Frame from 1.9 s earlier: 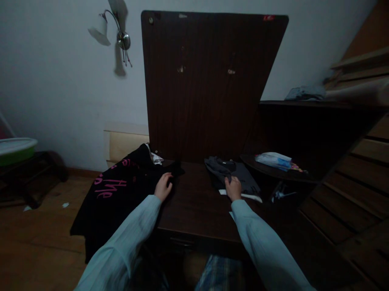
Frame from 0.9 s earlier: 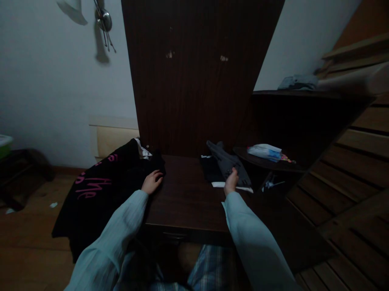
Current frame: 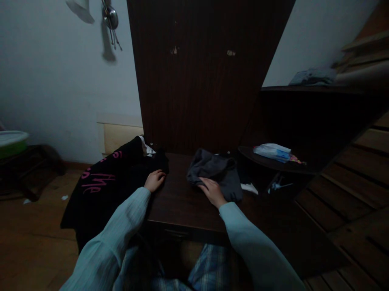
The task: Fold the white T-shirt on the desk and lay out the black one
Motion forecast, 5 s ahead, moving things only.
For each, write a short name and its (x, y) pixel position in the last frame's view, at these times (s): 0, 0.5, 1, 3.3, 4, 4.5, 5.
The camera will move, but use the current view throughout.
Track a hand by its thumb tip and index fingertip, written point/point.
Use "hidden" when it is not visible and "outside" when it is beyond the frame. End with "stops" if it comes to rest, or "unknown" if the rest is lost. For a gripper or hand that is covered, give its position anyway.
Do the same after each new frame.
gray T-shirt with black lettering: (214, 173) (205, 180) (200, 180) (194, 181) (190, 183) (185, 187) (191, 191)
left hand: (164, 177)/(166, 176) (163, 177)/(165, 176) (163, 177)/(165, 176) (163, 177)/(161, 178) (147, 168)/(146, 170) (149, 169)/(149, 165) (177, 175)/(182, 173)
right hand: (201, 185)/(199, 180) (230, 178)/(236, 173) (220, 181)/(220, 178) unknown

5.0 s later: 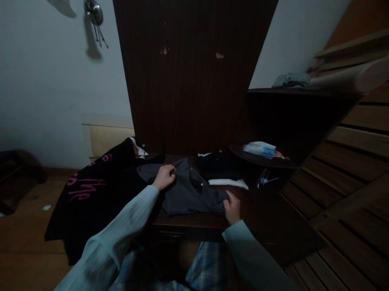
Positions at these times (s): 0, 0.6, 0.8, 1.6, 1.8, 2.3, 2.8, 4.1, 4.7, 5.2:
gray T-shirt with black lettering: (185, 190) (179, 189) (180, 187) (180, 190) (180, 190) (181, 189) (181, 192) (186, 197) (192, 198) (192, 196)
left hand: (171, 175)/(176, 173) (160, 213)/(169, 208) (161, 212)/(168, 209) (159, 214)/(167, 212) (163, 214)/(166, 220) (188, 200)/(182, 194) (162, 182)/(159, 189) (181, 238)/(179, 212) (171, 237)/(182, 212) (173, 227)/(175, 217)
right hand: (224, 198)/(221, 198) (220, 196)/(217, 197) (229, 193)/(226, 189) (209, 196)/(208, 188) (208, 196)/(208, 193) (208, 195)/(208, 194) (212, 192)/(211, 192) (240, 190)/(237, 188) (226, 220)/(229, 208) (241, 214)/(242, 212)

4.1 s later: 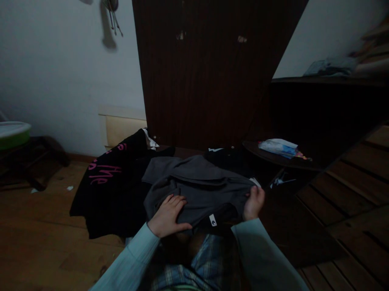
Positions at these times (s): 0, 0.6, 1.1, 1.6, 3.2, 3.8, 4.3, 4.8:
gray T-shirt with black lettering: (196, 190) (201, 192) (200, 190) (224, 180) hidden outside (62, 134) (119, 167)
left hand: (190, 229)/(189, 204) (180, 226)/(191, 204) (183, 218)/(185, 209) (174, 157)/(173, 153) unknown
right hand: (253, 188)/(249, 187) (236, 217)/(239, 205) (253, 213)/(255, 211) (276, 158)/(283, 162) unknown

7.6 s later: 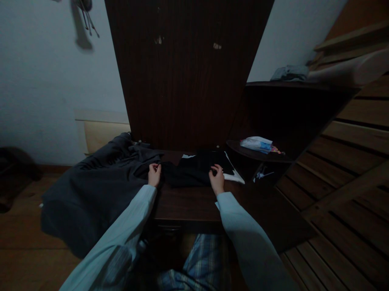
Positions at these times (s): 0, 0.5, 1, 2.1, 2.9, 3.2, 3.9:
left hand: (159, 166)/(158, 165) (164, 174)/(169, 167) (162, 178)/(163, 175) (167, 177)/(167, 173) (172, 172)/(169, 175) (170, 174)/(171, 176) (158, 164)/(154, 172)
right hand: (212, 171)/(215, 165) (211, 175)/(210, 172) (211, 169)/(211, 167) (216, 175)/(216, 175) (216, 175)/(214, 169) (223, 173)/(223, 170) (232, 170)/(233, 171)

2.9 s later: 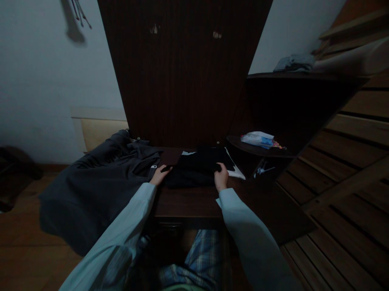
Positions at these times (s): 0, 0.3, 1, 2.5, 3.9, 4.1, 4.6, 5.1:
left hand: (172, 169)/(169, 172) (170, 171)/(170, 173) (158, 161)/(154, 169) (166, 176)/(168, 174) (165, 176)/(165, 175) (166, 176)/(169, 173) (204, 180)/(200, 172) (203, 182)/(204, 177)
right hand: (216, 171)/(214, 165) (223, 169)/(223, 166) (232, 166)/(233, 167) (206, 169)/(206, 176) (214, 169)/(214, 172) stops

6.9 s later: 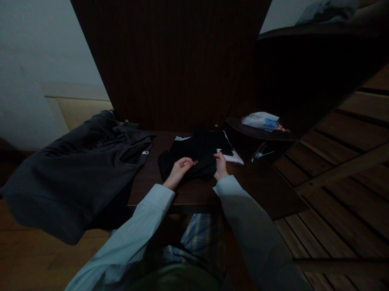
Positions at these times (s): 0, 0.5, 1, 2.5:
black T-shirt: (188, 163) (188, 163) (188, 162) (187, 116)
left hand: (194, 163)/(193, 165) (195, 163)/(193, 164) (198, 169)/(193, 162) (176, 57)/(169, 58)
right hand: (214, 155)/(214, 156) (213, 155)/(213, 156) (214, 153)/(213, 156) (202, 49)/(196, 48)

